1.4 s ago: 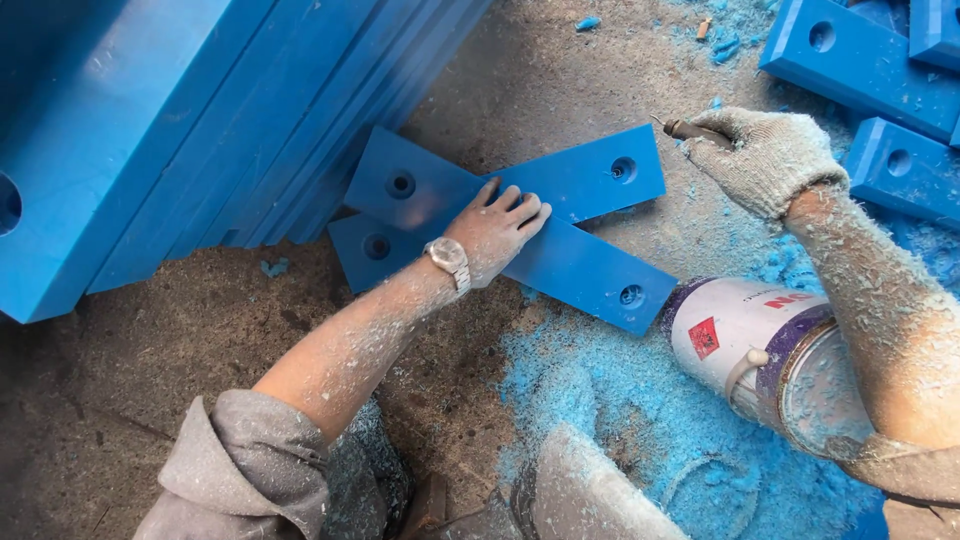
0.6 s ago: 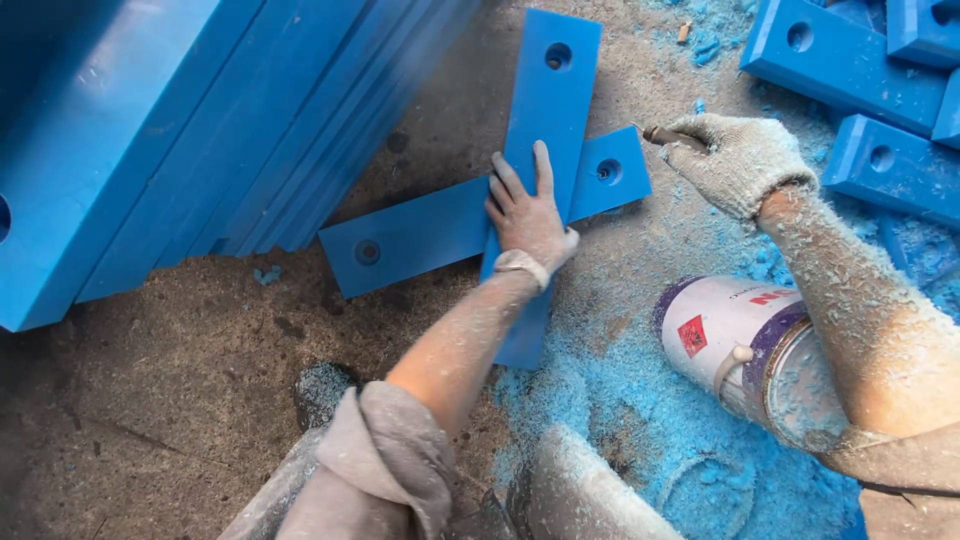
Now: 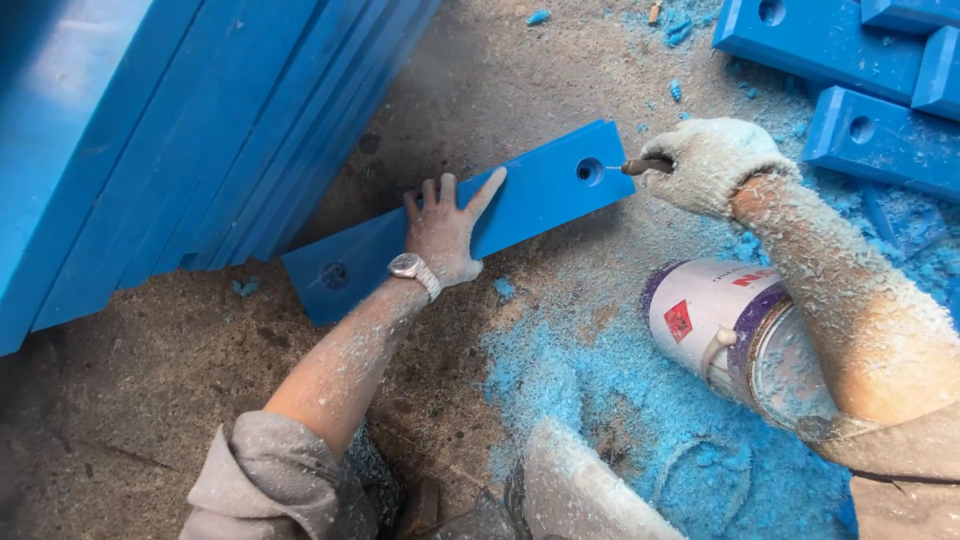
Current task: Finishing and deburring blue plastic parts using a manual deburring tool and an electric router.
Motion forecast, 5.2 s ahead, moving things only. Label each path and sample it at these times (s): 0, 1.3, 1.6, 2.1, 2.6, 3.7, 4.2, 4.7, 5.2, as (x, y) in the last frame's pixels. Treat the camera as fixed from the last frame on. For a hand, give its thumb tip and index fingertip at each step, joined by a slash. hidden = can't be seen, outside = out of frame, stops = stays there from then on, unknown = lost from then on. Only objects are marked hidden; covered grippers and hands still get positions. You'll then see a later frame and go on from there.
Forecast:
manual deburring tool: (645, 165) (624, 172) (620, 197) (619, 179) (617, 161) (621, 163) (644, 154) (621, 181) (590, 181)
blue plastic bar with two holes: (462, 224) (467, 242) (467, 242) (467, 242) (467, 242) (467, 242) (472, 236) (503, 205) (492, 181)
left hand: (475, 271)/(501, 171) (538, 268)/(547, 166) (537, 264)/(543, 163) (539, 265)/(545, 161) (538, 264)/(543, 159) (535, 260)/(537, 155) (507, 277)/(517, 175) (405, 305)/(405, 215) (406, 298)/(392, 214)
right hand: (647, 179)/(637, 165) (640, 187)/(631, 174) (627, 218)/(625, 204) (602, 198)/(601, 183) (616, 169)/(632, 161) (619, 173)/(647, 170) (649, 169)/(651, 157) (609, 195)/(612, 210) (587, 162)/(580, 173)

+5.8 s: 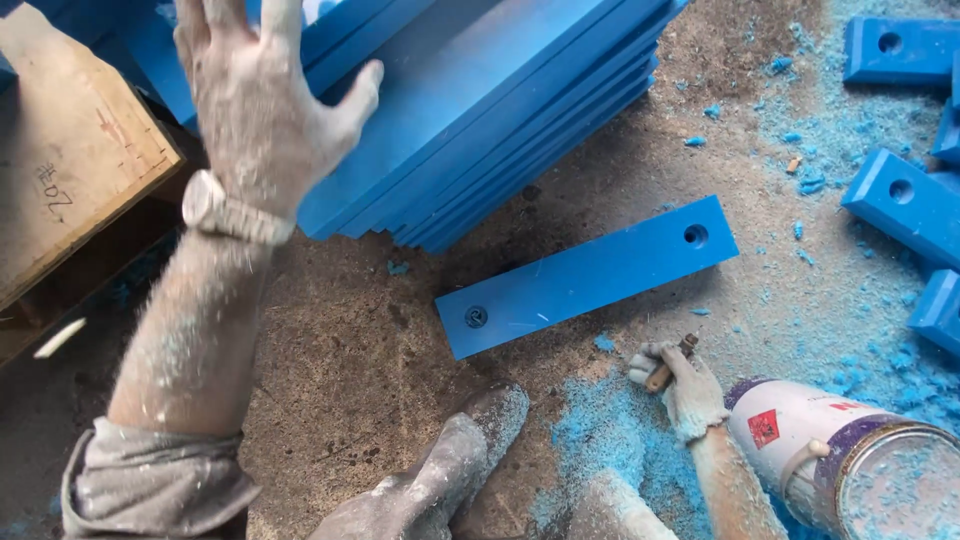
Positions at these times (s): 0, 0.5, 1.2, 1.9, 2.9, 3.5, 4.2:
manual deburring tool: (670, 364) (661, 363) (742, 318) (676, 220) hidden (661, 212) (654, 219)
blue plastic bar with two holes: (307, 30) (472, 192) (562, 281) (532, 277) stops
right hand: (662, 334)/(647, 340) (660, 344)/(647, 347) (742, 326)/(735, 317) (683, 237)/(689, 221) (671, 286)/(670, 272) (680, 213)/(706, 213) (692, 237)/(693, 221)

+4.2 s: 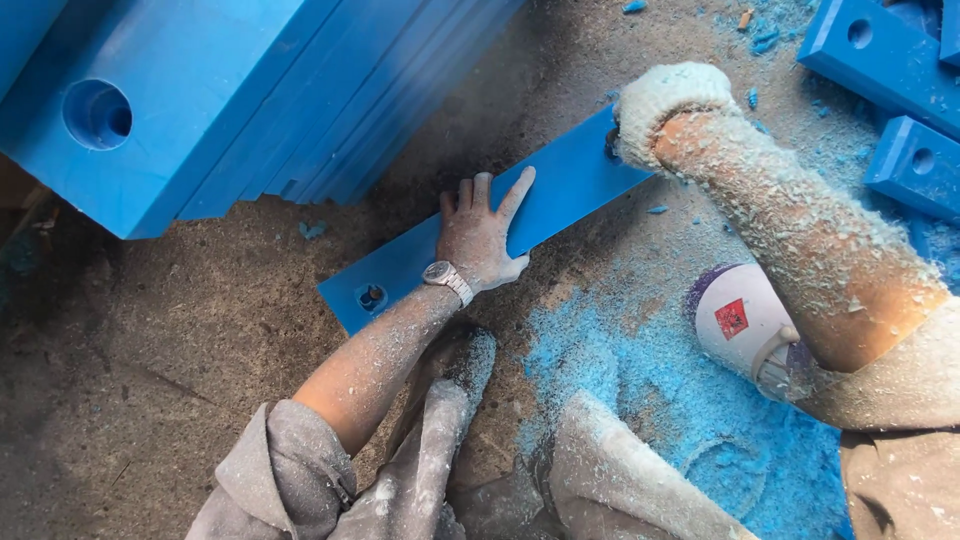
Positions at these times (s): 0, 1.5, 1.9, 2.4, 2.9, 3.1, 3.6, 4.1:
manual deburring tool: (614, 139) (631, 127) (647, 143) (713, 151) (748, 165) (747, 174) (758, 165) (681, 161)
blue plastic bar with two holes: (492, 220) (492, 220) (492, 220) (509, 221) (542, 253) (542, 249) (540, 240) (529, 242)
left hand: (523, 261)/(530, 168) (524, 263)/(532, 169) (525, 261)/(532, 168) (521, 268)/(528, 179) (529, 305)/(569, 229) (532, 304)/(567, 227) (528, 297)/(561, 222) (523, 296)/(560, 221)
right hand: (655, 151)/(655, 135) (647, 132)/(659, 118) (666, 144)/(695, 144) (705, 150)/(698, 179) (708, 187)/(747, 183) (703, 195)/(748, 190) (719, 196)/(740, 182) (669, 186)/(706, 175)

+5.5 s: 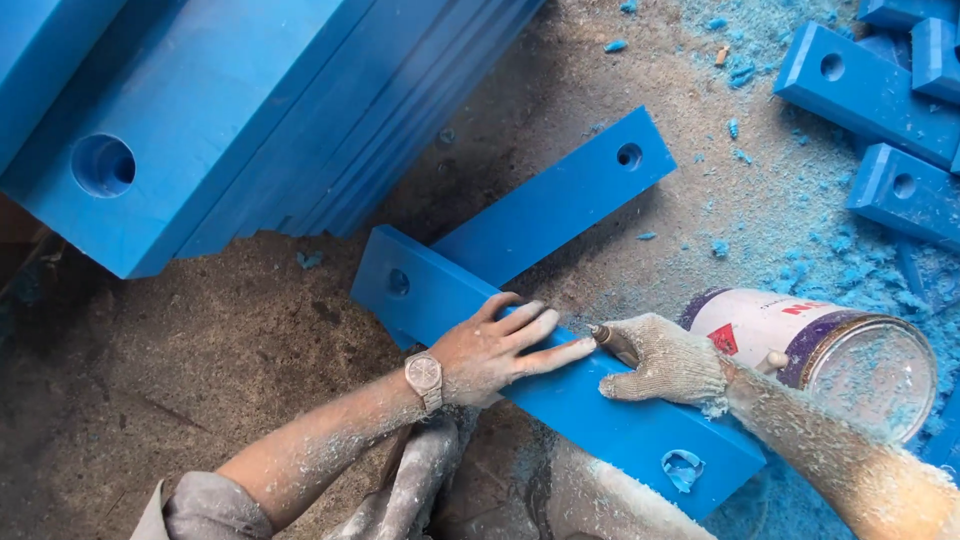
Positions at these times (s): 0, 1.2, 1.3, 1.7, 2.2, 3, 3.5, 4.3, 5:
manual deburring tool: (609, 337) (599, 188) (594, 182) (598, 173) (610, 197) (593, 202) (583, 205) (596, 186) (590, 199)
blue plastic bar with two holes: (543, 368) (462, 273) stops
left hand: (513, 389)/(587, 340) (493, 310)/(477, 214) (494, 310)/(478, 214) (493, 305)/(477, 211) (494, 301)/(477, 208) stops
right hand: (600, 386)/(593, 353) (606, 201)/(605, 181) (604, 196)/(602, 178) (621, 176)/(616, 164) (611, 202)/(642, 205) (616, 206)/(625, 193) (604, 223)/(605, 212) (601, 208)/(611, 190) (595, 220)/(589, 196)

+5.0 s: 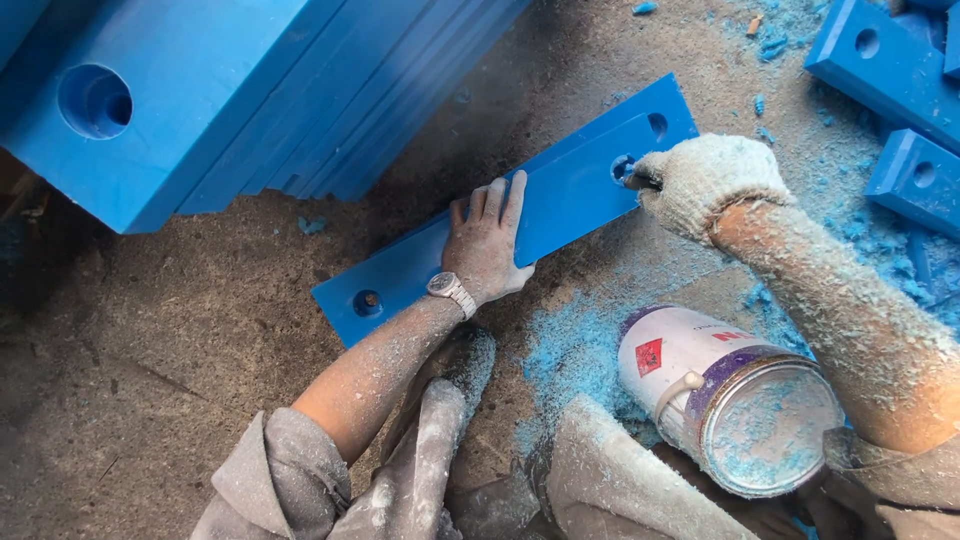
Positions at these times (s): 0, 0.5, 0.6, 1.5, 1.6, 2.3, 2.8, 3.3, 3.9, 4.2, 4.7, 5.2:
manual deburring tool: (639, 179) (616, 175) (615, 166) (658, 134) (663, 143) (661, 184) (655, 184) (660, 185) (674, 186) (670, 198) (647, 207) (627, 135)
right hand: (642, 199)/(637, 176) (640, 183)/(635, 173) (645, 170)/(636, 159) (652, 150)/(679, 135) (654, 158)/(686, 147) (667, 207)/(667, 189) (671, 210)/(665, 185) (673, 214)/(669, 184) (672, 207)/(672, 177) (669, 212)/(670, 188) (645, 223)/(650, 203) (632, 163)/(641, 156)

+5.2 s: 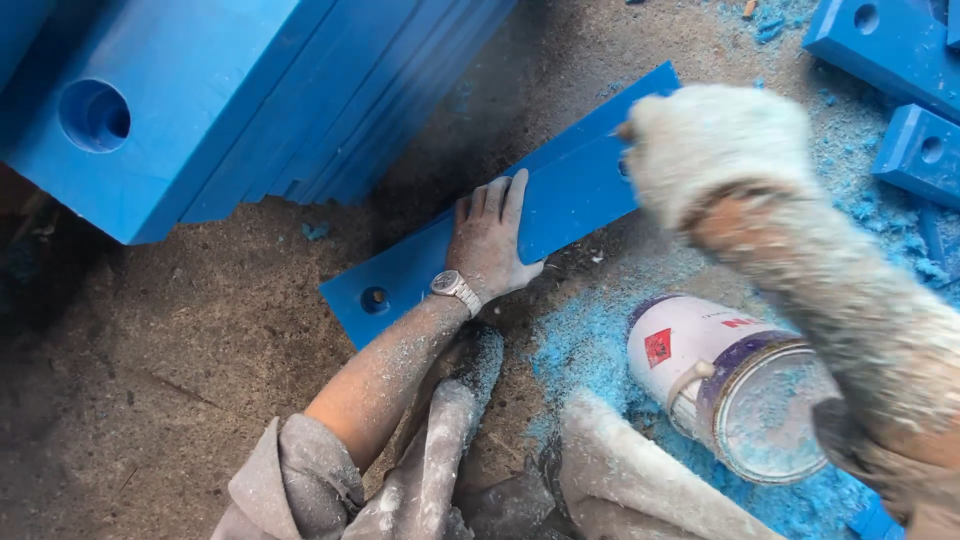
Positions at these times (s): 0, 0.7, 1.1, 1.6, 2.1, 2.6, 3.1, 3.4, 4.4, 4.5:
manual deburring tool: (626, 132) (654, 197) (656, 196) (631, 199) (619, 155) (673, 127) (728, 157) (736, 179) (615, 261) (615, 261)
blue plastic bar with two holes: (502, 229) (502, 229) (502, 229) (502, 229) (502, 229) (493, 235) (562, 198) (579, 191) (568, 207) (567, 206)
left hand: (538, 266)/(520, 171) (537, 263)/(521, 169) (537, 263)/(520, 169) (532, 266)/(517, 169) (533, 264)/(515, 169) (525, 269)/(507, 174) (562, 249)/(545, 156) (541, 266)/(530, 190) (424, 276)/(410, 271) (408, 268)/(391, 267)
right hand: (632, 161)/(641, 153) (661, 219)/(661, 194) (659, 219)/(661, 195) (626, 214)/(631, 196) (621, 170)/(634, 158) (671, 138)/(689, 130) (734, 175)/(728, 166) (738, 194)/(734, 182) (610, 279)/(606, 250) (610, 281)/(604, 253)

